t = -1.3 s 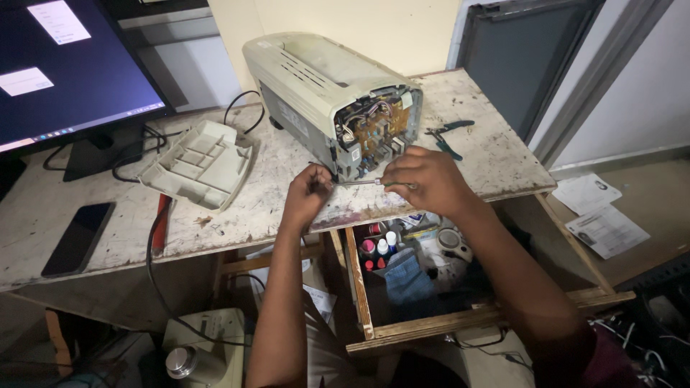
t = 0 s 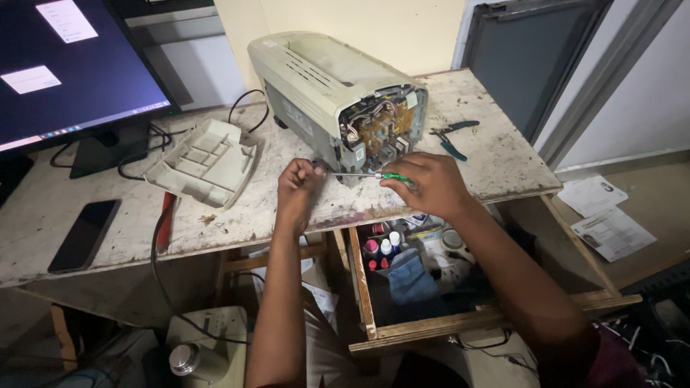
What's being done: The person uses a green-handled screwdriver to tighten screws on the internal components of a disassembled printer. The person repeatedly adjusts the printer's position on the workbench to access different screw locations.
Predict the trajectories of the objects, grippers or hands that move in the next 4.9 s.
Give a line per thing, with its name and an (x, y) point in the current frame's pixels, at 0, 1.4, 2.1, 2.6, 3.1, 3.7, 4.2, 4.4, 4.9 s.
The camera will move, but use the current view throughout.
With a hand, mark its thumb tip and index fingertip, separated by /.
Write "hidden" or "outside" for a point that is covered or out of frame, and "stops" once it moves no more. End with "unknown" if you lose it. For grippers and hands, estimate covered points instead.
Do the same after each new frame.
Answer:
right hand: (383, 184)/(387, 174) (382, 187)/(383, 177) stops

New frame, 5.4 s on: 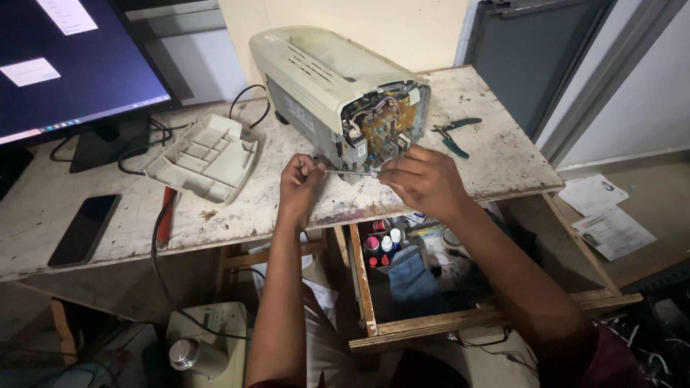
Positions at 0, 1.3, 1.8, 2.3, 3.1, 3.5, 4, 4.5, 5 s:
green-handled screwdriver: (373, 174) (468, 121) (463, 127) (462, 149) (441, 168) (415, 177) (410, 180) (407, 181) (404, 181)
left hand: (322, 165)/(313, 172) (323, 166)/(324, 168) (323, 167)/(325, 168) (324, 167)/(325, 168) (360, 200)/(358, 192) (363, 205)/(361, 193) (359, 199)/(360, 189) (359, 199)/(359, 191) (359, 200)/(356, 193)
right hand: (386, 182)/(382, 178) (468, 126)/(478, 121) (464, 131)/(474, 125) (464, 151)/(473, 144) (447, 173)/(449, 163) (422, 181)/(422, 169) (416, 185)/(417, 174) (413, 187)/(414, 175) (411, 191)/(412, 172)

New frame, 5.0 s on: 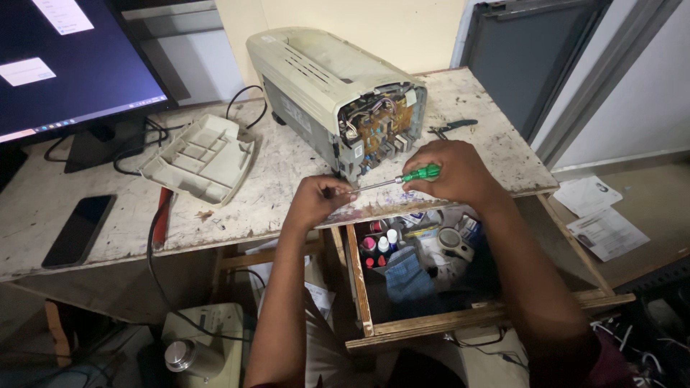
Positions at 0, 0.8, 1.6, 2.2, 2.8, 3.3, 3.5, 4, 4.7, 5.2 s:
green-handled screwdriver: (399, 180) (446, 141) (453, 130) (454, 129) (451, 130) (445, 132) stops
left hand: (354, 199)/(351, 192) (348, 188)/(347, 183) stops
right hand: (406, 190)/(407, 171) (454, 148)/(455, 139) (457, 133)/(463, 127) (458, 134)/(463, 130) (456, 146)/(470, 131) (446, 146)/(465, 132) (451, 132)/(465, 137) (441, 147)/(466, 136) (451, 134)/(467, 134) (443, 138)/(466, 136)

